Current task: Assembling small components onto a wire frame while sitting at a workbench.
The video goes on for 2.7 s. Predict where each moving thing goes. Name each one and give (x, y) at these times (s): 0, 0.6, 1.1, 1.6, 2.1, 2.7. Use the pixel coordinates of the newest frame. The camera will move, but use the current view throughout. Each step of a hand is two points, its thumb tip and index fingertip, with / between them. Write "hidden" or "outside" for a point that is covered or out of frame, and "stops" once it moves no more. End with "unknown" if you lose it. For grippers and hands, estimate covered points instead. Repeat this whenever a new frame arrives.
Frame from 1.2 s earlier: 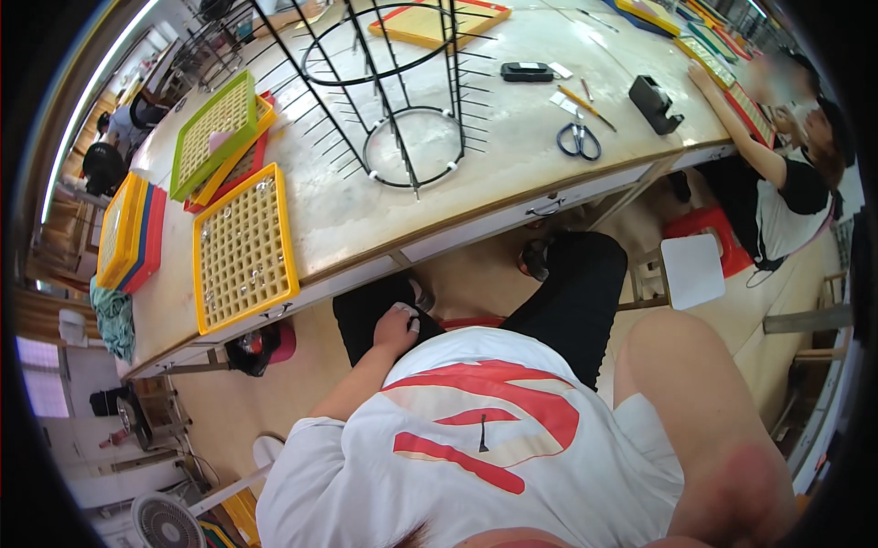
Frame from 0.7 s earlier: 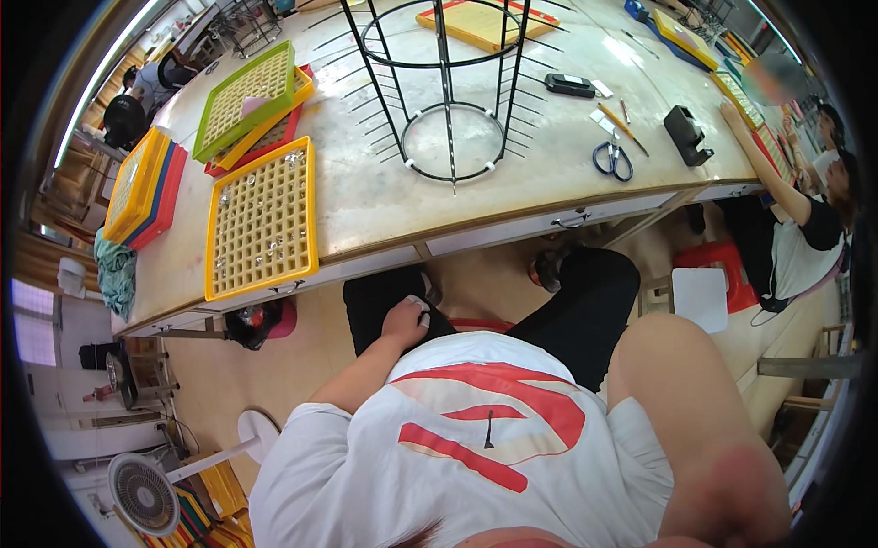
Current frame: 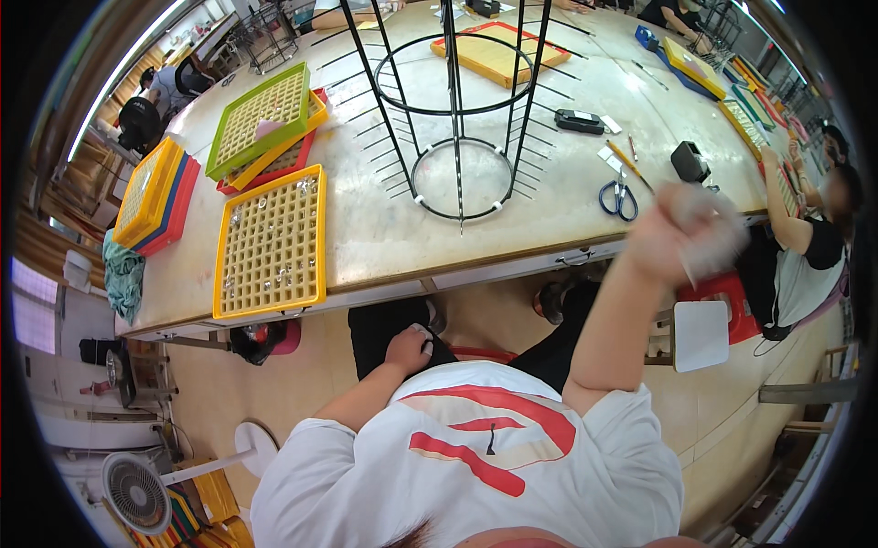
left hand: (429, 346)/(429, 340) (428, 343)/(429, 338) (420, 344)/(422, 336) (421, 343)/(424, 336) (419, 337)/(424, 331) outside
right hand: (711, 227)/(688, 226) (582, 182)/(575, 187) (561, 187)/(563, 195) (566, 182)/(565, 195) (569, 181)/(568, 190) (578, 183)/(576, 189)

